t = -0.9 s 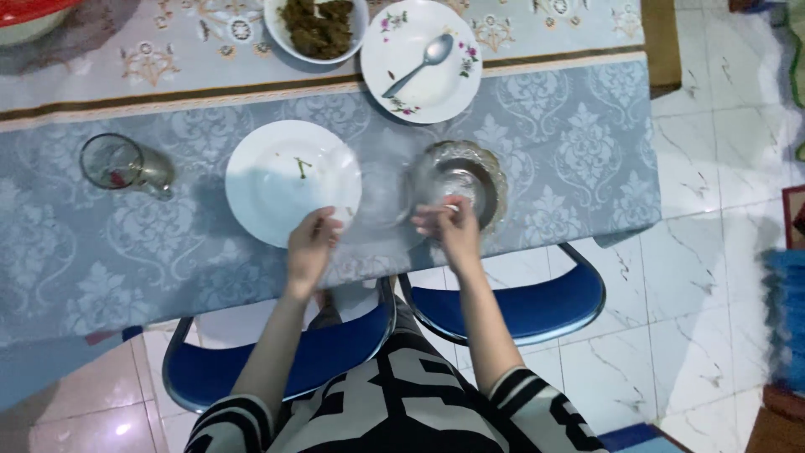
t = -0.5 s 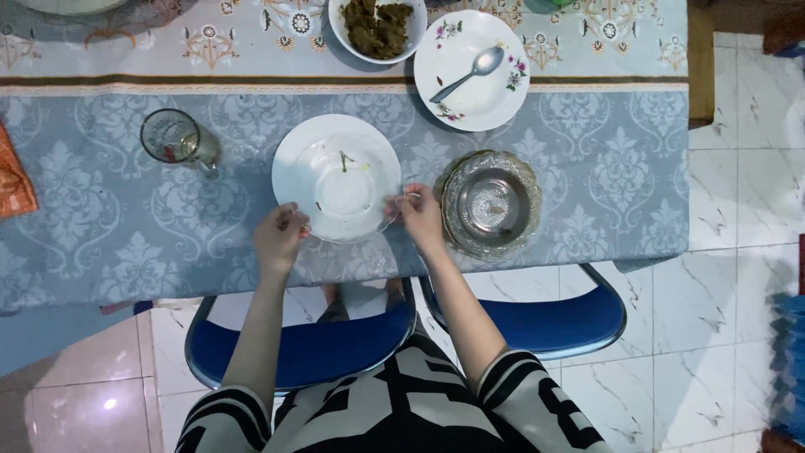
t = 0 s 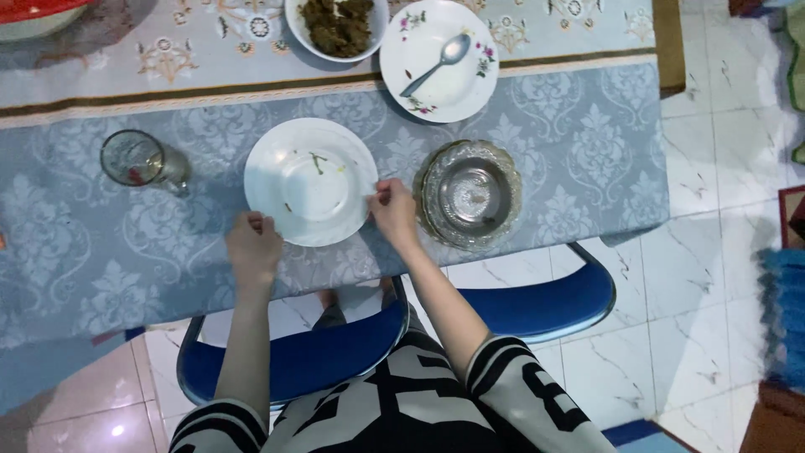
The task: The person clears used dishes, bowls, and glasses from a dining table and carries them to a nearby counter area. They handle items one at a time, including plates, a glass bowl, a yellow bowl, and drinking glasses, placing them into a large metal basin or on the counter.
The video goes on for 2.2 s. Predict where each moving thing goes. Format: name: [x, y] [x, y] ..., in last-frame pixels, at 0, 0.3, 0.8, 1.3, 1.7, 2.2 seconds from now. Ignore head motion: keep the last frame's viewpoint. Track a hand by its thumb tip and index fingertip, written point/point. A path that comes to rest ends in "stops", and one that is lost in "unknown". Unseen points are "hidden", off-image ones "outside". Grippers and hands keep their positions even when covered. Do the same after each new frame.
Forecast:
clear glass plate: [472, 194] [472, 194] [472, 194] [473, 195] [477, 198] [426, 190]
left hand: [267, 219]/[262, 220] [263, 218]/[257, 218] [403, 220]/[399, 209] [430, 223]/[421, 210] [434, 225]/[428, 218] [374, 219]/[374, 213]
right hand: [367, 197]/[376, 188] [367, 198]/[377, 189] [522, 201]/[534, 188] [517, 216]/[530, 210] [528, 221]/[537, 212] [475, 204]/[483, 194]

